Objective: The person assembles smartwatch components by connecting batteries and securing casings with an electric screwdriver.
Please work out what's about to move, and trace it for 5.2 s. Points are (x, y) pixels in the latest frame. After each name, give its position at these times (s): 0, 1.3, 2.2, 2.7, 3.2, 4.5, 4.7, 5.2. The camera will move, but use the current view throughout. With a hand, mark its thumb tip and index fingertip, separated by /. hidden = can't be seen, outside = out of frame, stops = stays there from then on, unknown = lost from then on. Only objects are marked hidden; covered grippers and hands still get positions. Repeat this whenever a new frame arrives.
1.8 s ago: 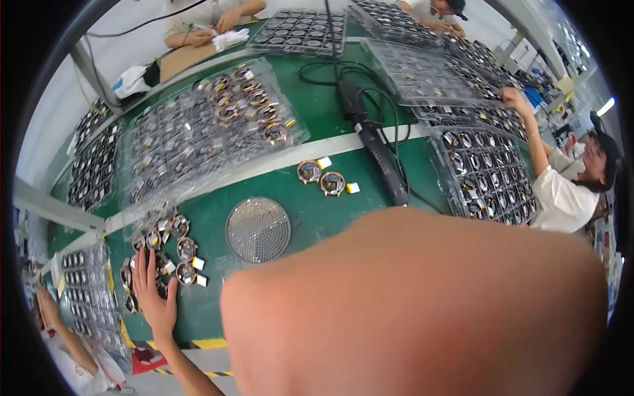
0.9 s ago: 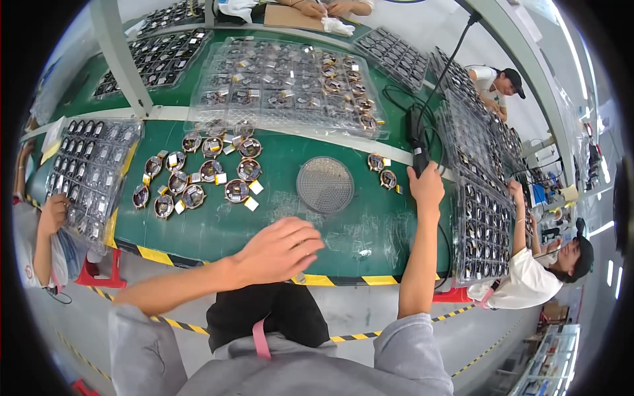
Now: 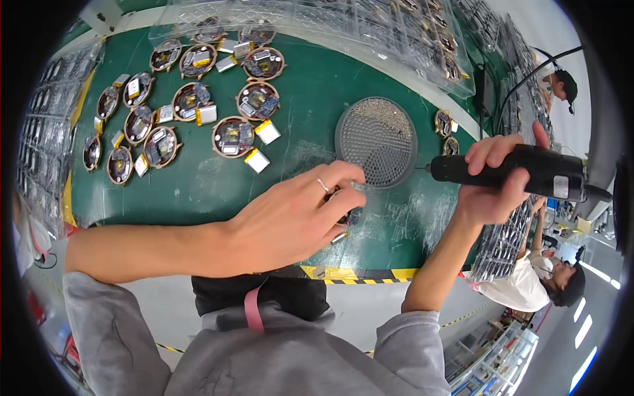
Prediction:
black electric screwdriver: (510, 170) (461, 142) (470, 153) stops
rose-gold watch casing with battery: (348, 213) (371, 235) (360, 187) (358, 190) (359, 184) (414, 208) (405, 184) (390, 180)
left hand: (336, 231)/(349, 207) (334, 213)/(353, 204) (345, 168)/(366, 152) (347, 171)/(366, 154) (338, 159)/(362, 147) (337, 172)/(367, 163) (355, 173)/(389, 148) (346, 163)/(354, 141)
right hand: (524, 165)/(534, 120) (483, 118)/(489, 104) (400, 171)/(397, 154) (413, 174)/(412, 152) (371, 174)/(351, 146) (373, 166)/(345, 149) (392, 159)/(365, 140) (371, 166)/(361, 137)

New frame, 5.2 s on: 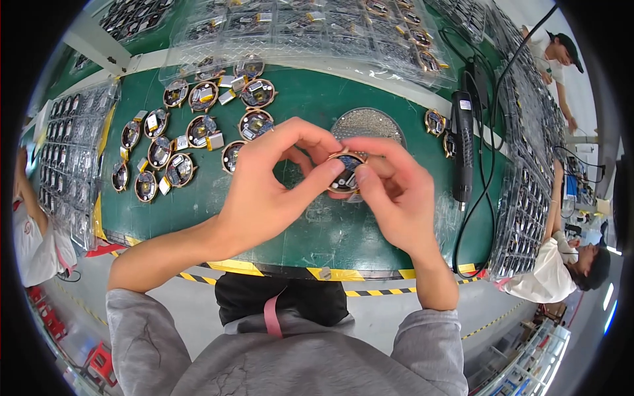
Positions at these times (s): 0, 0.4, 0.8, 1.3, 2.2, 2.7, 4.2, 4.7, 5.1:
round grey screw tray: (368, 137) (368, 137) (368, 137) (368, 137) (368, 137) (368, 137) (362, 145) (394, 137) (398, 135)
rose-gold watch casing with battery: (346, 172) (349, 170) (324, 163) (329, 159) (302, 163) (335, 181) (312, 102) (325, 107) (325, 107)
rose-gold watch casing with battery: (256, 125) (256, 125) (256, 125) (256, 125) (256, 125) (256, 125) hidden (255, 127) (277, 154)
left hand: (333, 169)/(337, 150) (325, 167)/(326, 157) (300, 149)/(303, 150) (300, 141)/(306, 145) (284, 159)/(289, 150) (327, 183)/(335, 168) (314, 92)/(305, 88) (259, 124)/(249, 108) (275, 150)/(276, 126)
right hand: (357, 170)/(345, 145) (351, 179)/(349, 144) (329, 171)/(335, 153) (326, 167)/(338, 146) (319, 173)/(326, 154) (348, 183)/(355, 162) (358, 169)/(389, 104) (378, 159)/(427, 89) (366, 159)/(376, 117)

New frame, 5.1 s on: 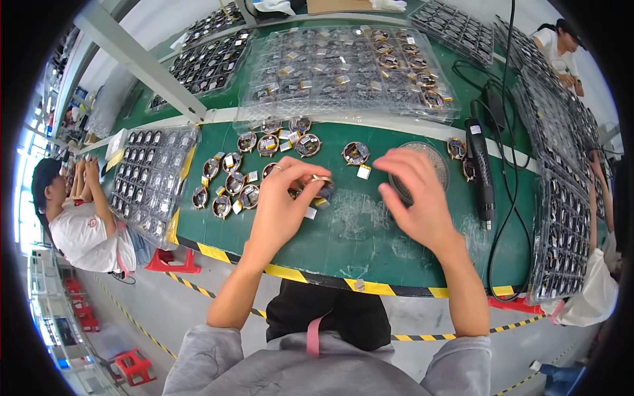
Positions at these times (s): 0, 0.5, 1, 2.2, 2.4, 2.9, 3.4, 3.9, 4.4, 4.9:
rose-gold watch casing with battery: (319, 187) (388, 168) (371, 183) (380, 176) (380, 177) (379, 174) (395, 179) (395, 179) (397, 185) (400, 188)
left hand: (319, 186)/(319, 168) (384, 166)/(391, 154) (377, 168)/(383, 161) (372, 177)/(379, 164) (373, 176)/(376, 167) (375, 173)/(377, 162) (388, 180)/(381, 170) (394, 177)/(392, 166) (395, 184)/(389, 173) (397, 187)/(391, 176)
right hand: (387, 189)/(386, 153) (400, 175)/(400, 163) (401, 182)/(397, 164) (394, 181)/(393, 177) (395, 183)/(394, 176) (396, 185)/(396, 174) (420, 179)/(420, 175) (419, 172)/(420, 170) (413, 166)/(409, 161) (415, 168)/(412, 163)

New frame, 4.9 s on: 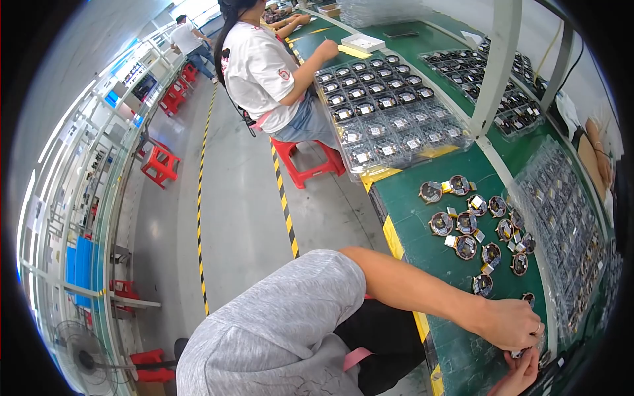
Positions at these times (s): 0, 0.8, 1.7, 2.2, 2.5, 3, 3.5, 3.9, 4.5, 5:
left hand: (517, 347)/(523, 338) (512, 353)/(521, 340) (517, 354)/(521, 344) (519, 352)/(522, 344) (519, 354)/(531, 348) (520, 345)/(532, 346) (518, 343)/(529, 346) (517, 340)/(532, 347) (529, 340)/(538, 338) (522, 343)/(533, 340)
right hand: (532, 348)/(530, 340) (528, 349)/(526, 346) (529, 353)/(526, 349) (529, 350)/(528, 343) (530, 360)/(535, 349) (524, 360)/(526, 344) (522, 352)/(527, 339) (523, 351)/(527, 337) (524, 353)/(528, 337) (519, 353)/(524, 340)

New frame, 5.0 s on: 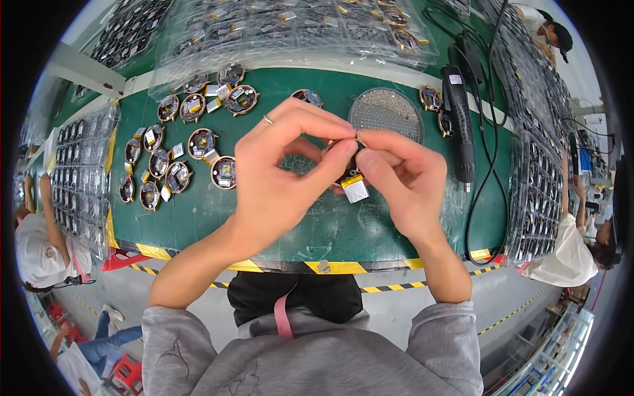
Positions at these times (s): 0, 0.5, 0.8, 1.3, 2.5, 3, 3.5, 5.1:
rose-gold watch casing with battery: (346, 160) (354, 151) (352, 152) (348, 151) (300, 145) stops
rose-gold watch casing with battery: (241, 99) (241, 99) (241, 99) (241, 99) (240, 106) (353, 122) (347, 135) (357, 148)
left hand: (342, 150)/(349, 130) (331, 126)/(342, 134) (341, 141)/(337, 137) (336, 147)/(338, 137) (242, 107)/(241, 87) (356, 115)/(356, 99) (356, 131)/(354, 110) (343, 142)/(354, 123)
right hand: (364, 156)/(349, 137) (370, 147)/(360, 126) (362, 148)/(358, 127) (358, 147)/(351, 132) (374, 132)/(365, 125) (374, 125)/(367, 115) (367, 138)/(361, 123) (366, 140)/(359, 126)

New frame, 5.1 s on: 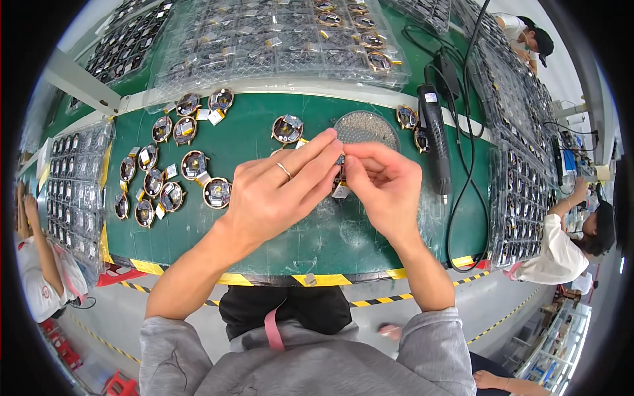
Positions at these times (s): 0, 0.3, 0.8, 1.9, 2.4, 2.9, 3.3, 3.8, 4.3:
rose-gold watch casing with battery: (337, 168) (340, 168) (333, 170) (342, 166) (341, 164) (288, 130) stops
rose-gold watch casing with battery: (221, 100) (221, 100) (221, 100) (221, 100) (221, 100) (221, 100) (224, 103) (250, 126) (310, 164)
left hand: (324, 164)/(334, 146) (324, 163)/(341, 144) (326, 157)/(339, 143) (313, 141)/(327, 153) (335, 158)/(329, 152) (259, 117)/(249, 109) (240, 111)/(231, 101) (260, 122)/(263, 107) (321, 178)/(312, 139)
right hand: (345, 161)/(339, 148) (350, 157)/(340, 144) (353, 158)/(343, 144) (357, 157)/(352, 141) (350, 161)/(347, 147) (351, 162)/(341, 157) (358, 162)/(350, 160) (353, 158)/(347, 144) (337, 159)/(336, 150)

